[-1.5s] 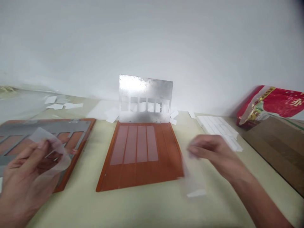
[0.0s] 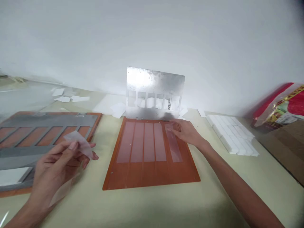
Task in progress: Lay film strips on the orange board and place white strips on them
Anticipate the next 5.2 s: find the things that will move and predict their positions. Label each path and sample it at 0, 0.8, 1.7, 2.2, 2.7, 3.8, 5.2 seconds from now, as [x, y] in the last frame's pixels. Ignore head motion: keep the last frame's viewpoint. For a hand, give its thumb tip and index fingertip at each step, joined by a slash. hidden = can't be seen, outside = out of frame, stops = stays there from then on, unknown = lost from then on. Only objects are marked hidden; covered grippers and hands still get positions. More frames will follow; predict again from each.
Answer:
translucent film strip: [76, 158] [79, 160] [142, 166] [194, 157] [186, 145] [183, 144] [180, 148]
left hand: [83, 144]/[84, 147] [88, 145]/[89, 148] [145, 147]/[148, 143] [189, 126]/[185, 130] [183, 127]/[182, 124] [178, 128]/[178, 129] unknown
right hand: [169, 129]/[170, 123] [176, 152]/[168, 146] [168, 160]/[156, 144] [196, 170]/[189, 169] [192, 162]/[190, 156] [220, 171]/[207, 155] unknown

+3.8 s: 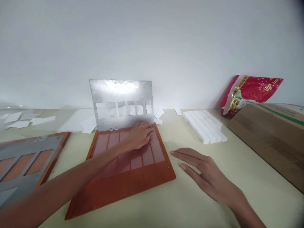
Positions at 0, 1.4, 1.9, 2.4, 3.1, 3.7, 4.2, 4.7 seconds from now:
hinged slotted metal plate: [123, 104] [123, 104] [123, 104] [123, 104] [122, 109] [125, 158] [127, 156] [127, 162]

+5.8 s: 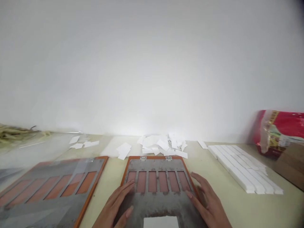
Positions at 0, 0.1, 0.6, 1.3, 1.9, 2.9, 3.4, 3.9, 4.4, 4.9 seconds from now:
stack of white strips: [123, 150] [123, 150] [123, 150] [124, 154] [125, 146] [158, 192] [147, 204] [133, 222] [135, 217] [138, 207]
left hand: [125, 210]/[133, 186] [125, 213]/[132, 188] [121, 219]/[126, 207] [127, 220]/[130, 212] [119, 211]/[124, 196] [154, 194]/[155, 178] [139, 203]/[137, 196] [126, 212]/[133, 205] [132, 202]/[135, 196] [136, 208]/[143, 199]
right hand: [193, 192]/[193, 174] [191, 187]/[193, 172] [127, 152]/[125, 142] [129, 157]/[124, 148] [125, 152]/[129, 147] [153, 207]/[149, 194] outside/[143, 199] outside/[122, 190] outside/[123, 201] outside/[129, 196]

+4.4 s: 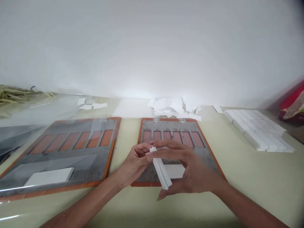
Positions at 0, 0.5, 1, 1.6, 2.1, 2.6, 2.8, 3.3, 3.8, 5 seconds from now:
stack of white strips: [161, 168] [160, 160] [160, 162] [161, 163] [161, 164] [161, 165] [161, 165] [162, 165] [162, 167] [221, 160]
left hand: [154, 156]/[154, 151] [158, 160]/[162, 153] [163, 161]/[164, 153] [165, 162]/[165, 155] [164, 161]/[164, 156] [166, 164]/[166, 156] [166, 164]/[166, 157] [166, 164]/[166, 156] [167, 167]/[167, 157] [207, 91]/[198, 88]
right hand: [159, 203]/[148, 158] [163, 174]/[151, 152] [162, 177]/[152, 143] [163, 177]/[152, 146] [162, 176]/[153, 148] [162, 180]/[154, 148] [162, 180]/[154, 149] [163, 180]/[154, 149] [164, 179]/[154, 150] [213, 173]/[215, 145]

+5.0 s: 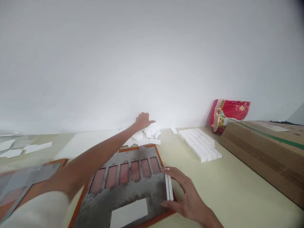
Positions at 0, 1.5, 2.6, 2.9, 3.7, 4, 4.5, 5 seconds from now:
stack of white strips: [169, 186] [80, 214] [90, 191] [101, 180] [98, 185] [99, 186] [102, 181] [129, 168]
left hand: [157, 122]/[152, 120] [90, 221]/[100, 207] [72, 191]/[87, 184] [52, 186]/[64, 185] [81, 189]/[92, 190] [81, 195]/[95, 194] [82, 197]/[96, 196] [89, 197]/[98, 189]
right hand: [165, 205]/[163, 172] outside/[70, 194] [86, 214]/[80, 190] [94, 194]/[95, 173] [93, 199]/[90, 182] [94, 198]/[91, 182] [99, 192]/[98, 174] [125, 178]/[123, 161]

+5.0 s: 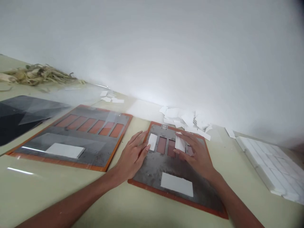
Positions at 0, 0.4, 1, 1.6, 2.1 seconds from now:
stack of white strips: [181, 143] [178, 145] [164, 144] [172, 142] [187, 149]
left hand: [148, 147]/[152, 145] [150, 150]/[153, 143] [153, 151]/[155, 134] [154, 153]/[160, 140] [162, 156]/[168, 139]
right hand: [176, 149]/[176, 135] [174, 152]/[175, 137] [160, 152]/[160, 138] [168, 148]/[168, 135] [183, 155]/[184, 142]

